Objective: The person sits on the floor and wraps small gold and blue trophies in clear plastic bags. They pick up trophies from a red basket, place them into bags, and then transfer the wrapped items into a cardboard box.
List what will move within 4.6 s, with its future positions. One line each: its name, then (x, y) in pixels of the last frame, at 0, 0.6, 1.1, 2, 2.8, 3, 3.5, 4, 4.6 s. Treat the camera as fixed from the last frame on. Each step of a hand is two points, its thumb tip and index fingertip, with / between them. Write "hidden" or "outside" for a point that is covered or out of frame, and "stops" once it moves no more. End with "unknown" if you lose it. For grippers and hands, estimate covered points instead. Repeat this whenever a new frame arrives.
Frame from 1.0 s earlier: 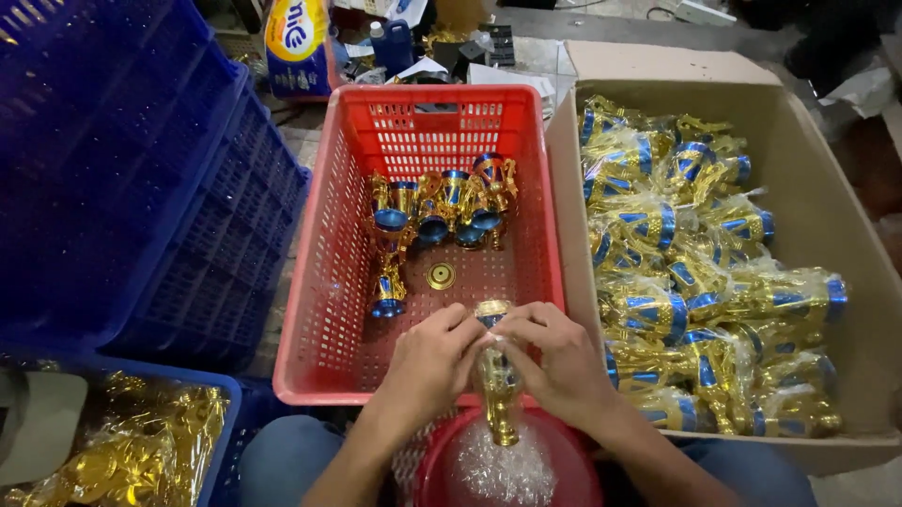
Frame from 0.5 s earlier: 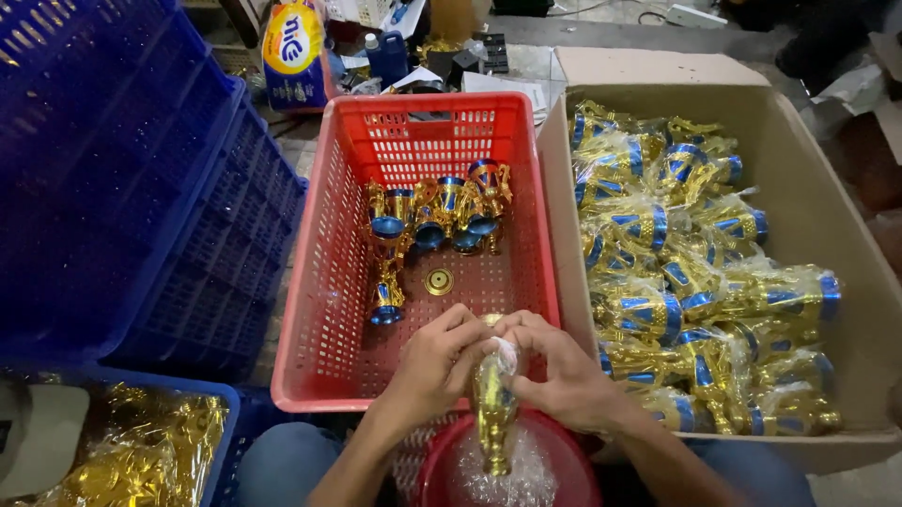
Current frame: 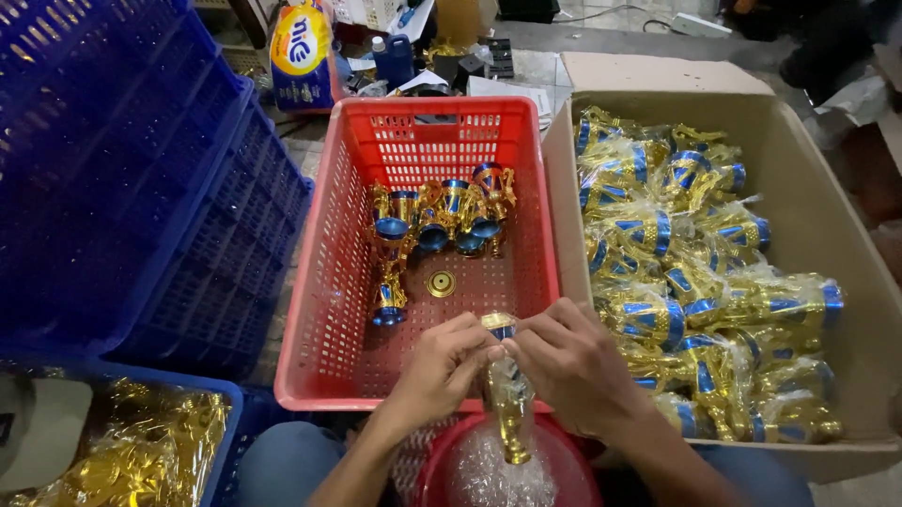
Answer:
gold and blue trophy in clear plastic bag: (507, 382) (492, 335) (494, 369) (504, 394) (514, 369) (509, 372) (509, 374) (515, 363) (499, 359)
left hand: (503, 349)/(499, 361) (469, 300)/(463, 304) (491, 330)/(488, 343) (500, 344)/(517, 328) (508, 340)/(511, 342) (514, 350)/(516, 345) (510, 353)/(514, 353) (502, 342)/(509, 336) (501, 342)/(502, 335)
right hand: (505, 345)/(516, 347) (531, 332)/(547, 355) (519, 343)/(517, 367) (498, 370)/(509, 378) (527, 336)/(527, 346) (521, 345)/(523, 357) (518, 359)/(519, 363) (505, 348)/(511, 334) (509, 347)/(506, 334)

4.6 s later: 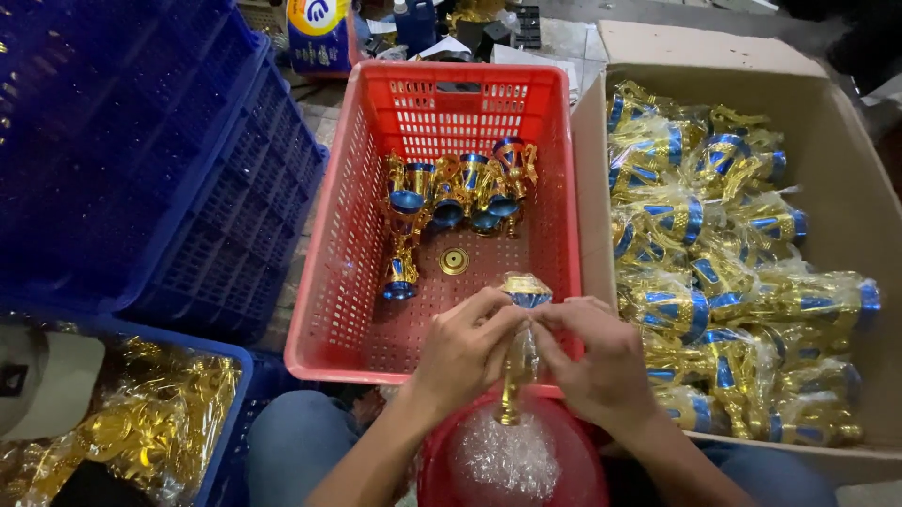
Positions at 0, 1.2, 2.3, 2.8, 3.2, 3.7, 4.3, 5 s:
gold and blue trophy in clear plastic bag: (519, 342) (541, 360) (531, 376) (520, 334) (524, 331) (553, 333) (568, 300) (837, 182)
left hand: (523, 325)/(524, 318) (534, 330)/(529, 337) (539, 334)/(540, 341) (506, 300)/(509, 302) (478, 289)/(497, 298) (531, 353)/(509, 293) (549, 354)/(520, 302) (583, 362)/(568, 321)
right hand: (530, 330)/(528, 317) (550, 340)/(543, 334) (543, 342)/(560, 356) (542, 344)/(554, 365) (546, 354)/(584, 278) (575, 347)/(565, 294) (610, 332)/(618, 267) (835, 182)/(817, 166)

